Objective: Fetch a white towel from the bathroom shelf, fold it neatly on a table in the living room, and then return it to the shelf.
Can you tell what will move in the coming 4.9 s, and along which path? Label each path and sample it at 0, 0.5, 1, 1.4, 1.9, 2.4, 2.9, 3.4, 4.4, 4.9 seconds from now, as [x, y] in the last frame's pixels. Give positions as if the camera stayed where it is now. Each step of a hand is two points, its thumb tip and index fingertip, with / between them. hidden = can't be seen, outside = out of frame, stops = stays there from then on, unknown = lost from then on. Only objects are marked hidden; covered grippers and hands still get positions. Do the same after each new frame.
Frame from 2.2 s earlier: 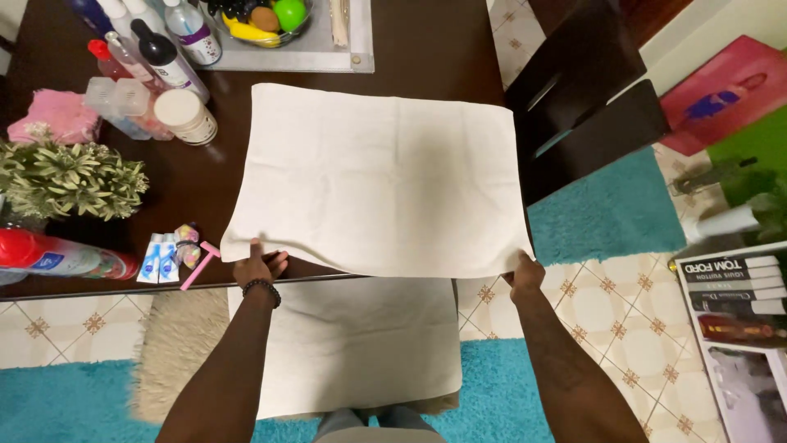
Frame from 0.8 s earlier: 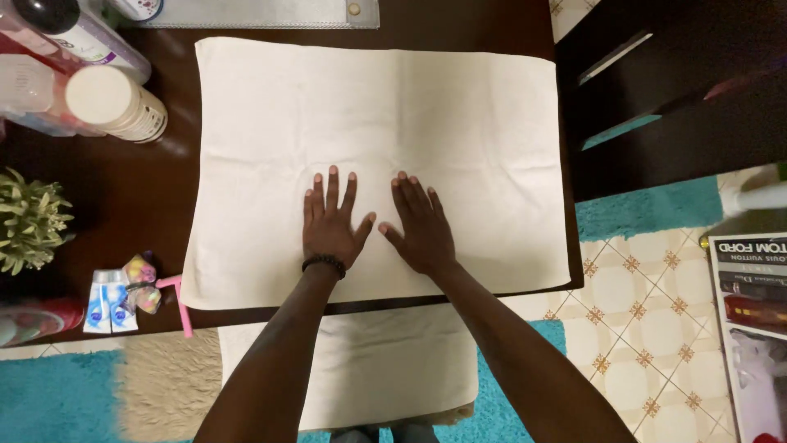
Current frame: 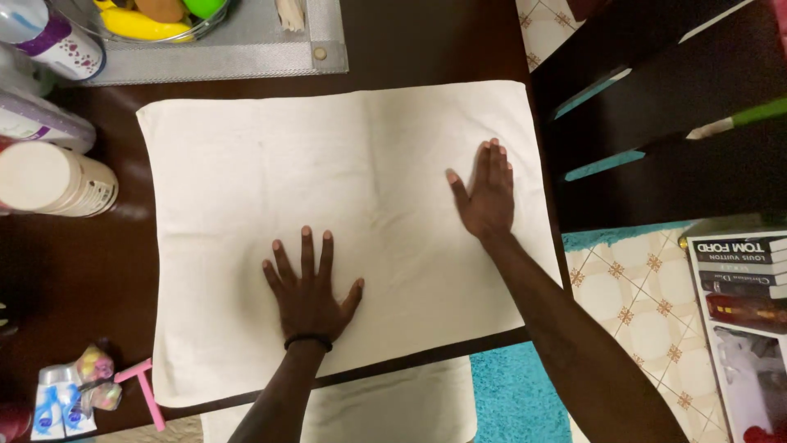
left hand: [361, 283]/[327, 234] [358, 282]/[324, 233] [358, 282]/[324, 233] [353, 279]/[318, 229] [348, 263]/[317, 226] [361, 187]/[333, 143] [225, 161]/[172, 133] [352, 227]/[320, 185] [217, 252]/[156, 229] [219, 252]/[159, 230]
right hand: [450, 175]/[489, 142] [439, 141]/[470, 103] [349, 210]/[358, 155] [402, 180]/[428, 135] [361, 236]/[376, 190] [356, 229]/[370, 185] [357, 232]/[372, 188] [360, 232]/[375, 187] [459, 247]/[484, 205] [515, 260]/[556, 232]

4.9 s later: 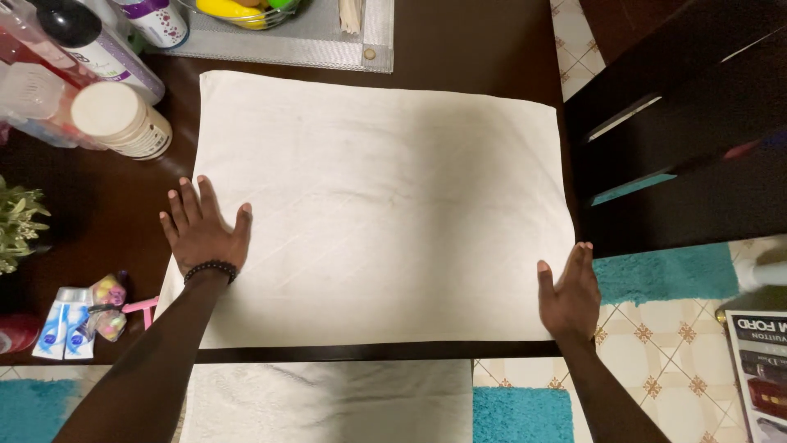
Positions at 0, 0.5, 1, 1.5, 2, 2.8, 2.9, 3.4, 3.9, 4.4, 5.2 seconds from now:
left hand: [247, 207]/[197, 176] [343, 209]/[313, 167] [378, 220]/[361, 172] [376, 219]/[361, 167] [375, 220]/[360, 168] [372, 225]/[357, 174] [372, 226]/[357, 175] [364, 228]/[344, 180] [287, 258]/[236, 222] [350, 305]/[328, 261] [313, 323]/[296, 279]
right hand: [540, 264]/[586, 243] [448, 256]/[474, 214] [457, 174]/[489, 137] [503, 133]/[546, 110] [525, 138]/[566, 116] [538, 215]/[585, 200] [560, 228]/[601, 227] [417, 280]/[454, 240] [525, 316]/[574, 291] [433, 341]/[469, 297] [441, 346]/[469, 295]

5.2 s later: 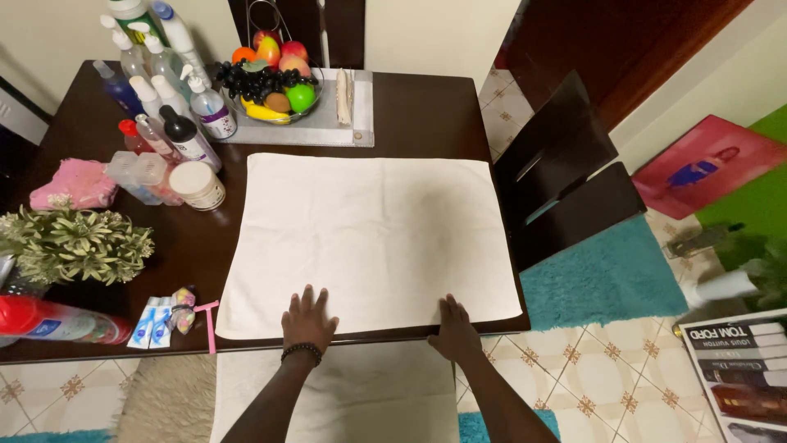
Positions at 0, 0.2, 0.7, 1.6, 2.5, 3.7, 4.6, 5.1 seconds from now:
white towel: [373, 244] [373, 244] [373, 244] [373, 244] [371, 252] [401, 207] [393, 235] [373, 247]
left hand: [335, 321]/[321, 290] [326, 327]/[321, 293] [326, 324]/[320, 292] [326, 353]/[319, 301] [256, 345]/[263, 323] [155, 194]/[156, 183] [412, 121]/[422, 134] [409, 148]/[414, 146]
right hand: [428, 340]/[445, 300] [427, 340]/[443, 300] [428, 339]/[444, 297] [434, 358]/[447, 306] [505, 309]/[516, 304] [659, 159]/[650, 154] [416, 134]/[419, 142] [416, 153]/[403, 133]

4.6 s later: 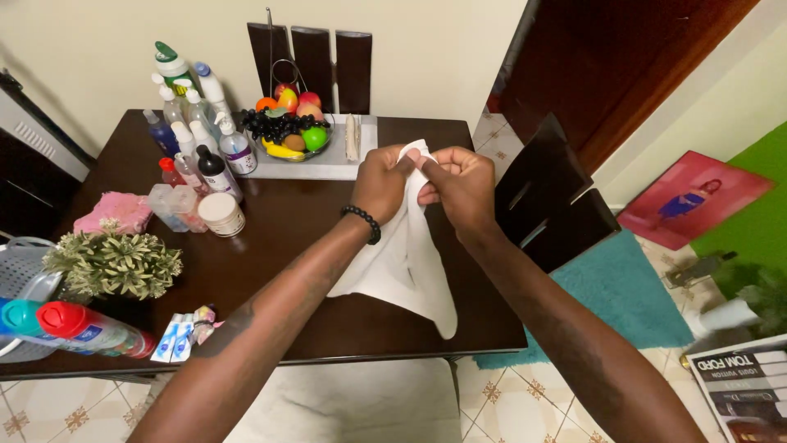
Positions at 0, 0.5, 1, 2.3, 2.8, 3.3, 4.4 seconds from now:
white towel: [400, 246] [382, 256] [377, 238] [388, 229] [409, 222] [471, 232] [389, 293]
left hand: [415, 150]/[423, 160] [414, 169]/[417, 169] [372, 163]/[389, 149] [283, 160]/[292, 144] [325, 196]/[326, 189] [365, 233]/[372, 233] [299, 339]/[301, 341]
right hand: [419, 159]/[421, 165] [419, 173]/[408, 158] [435, 236]/[441, 202] [498, 167]/[495, 131] [527, 163]/[531, 148] [511, 117]/[512, 114] [472, 316]/[477, 315]

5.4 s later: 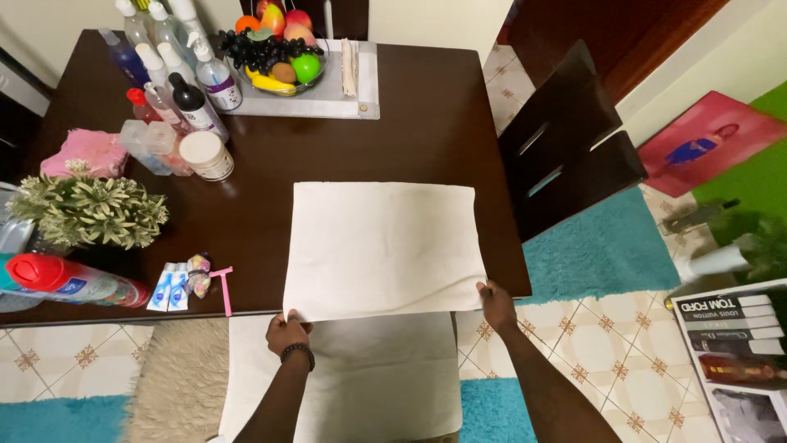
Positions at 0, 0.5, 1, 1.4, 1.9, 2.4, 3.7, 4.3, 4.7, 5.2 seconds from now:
white towel: [385, 249] [386, 252] [386, 253] [391, 241] [386, 226] [386, 226] [386, 226] [386, 226] [387, 226] [378, 204]
left hand: [291, 310]/[294, 313] [279, 244]/[273, 236] [305, 202]/[289, 194] [297, 194]/[290, 199] [377, 218]/[367, 191] [377, 222]/[370, 189] [361, 234]/[337, 205] [386, 252]/[378, 221] [366, 243]/[341, 213] [359, 216]/[335, 189]
right hand: [478, 284]/[483, 293] [478, 248]/[480, 249] [477, 206]/[476, 204] [491, 182]/[487, 182] [388, 221]/[405, 195] [429, 220]/[455, 197] [410, 234]/[432, 207] [385, 246]/[401, 217] [421, 254]/[439, 222] [412, 230]/[429, 200]

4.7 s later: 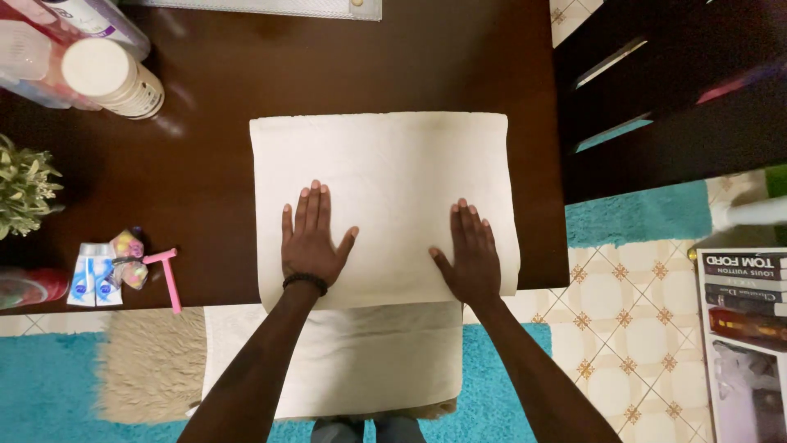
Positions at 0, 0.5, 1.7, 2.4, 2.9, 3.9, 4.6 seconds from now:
white towel: [385, 208] [374, 173] [375, 164] [372, 177] [334, 176] [314, 191] [305, 181]
left hand: [355, 229]/[321, 187] [346, 191]/[312, 149] [372, 148]/[331, 97] [363, 154]/[324, 106] [376, 159]/[373, 148] [264, 187]/[257, 174] [315, 189]/[308, 147]
right hand: [429, 248]/[457, 206] [420, 211]/[445, 171] [423, 122]/[449, 82] [492, 214]/[502, 207] [394, 212]/[399, 167] [324, 294]/[330, 256] [308, 228]/[316, 179]

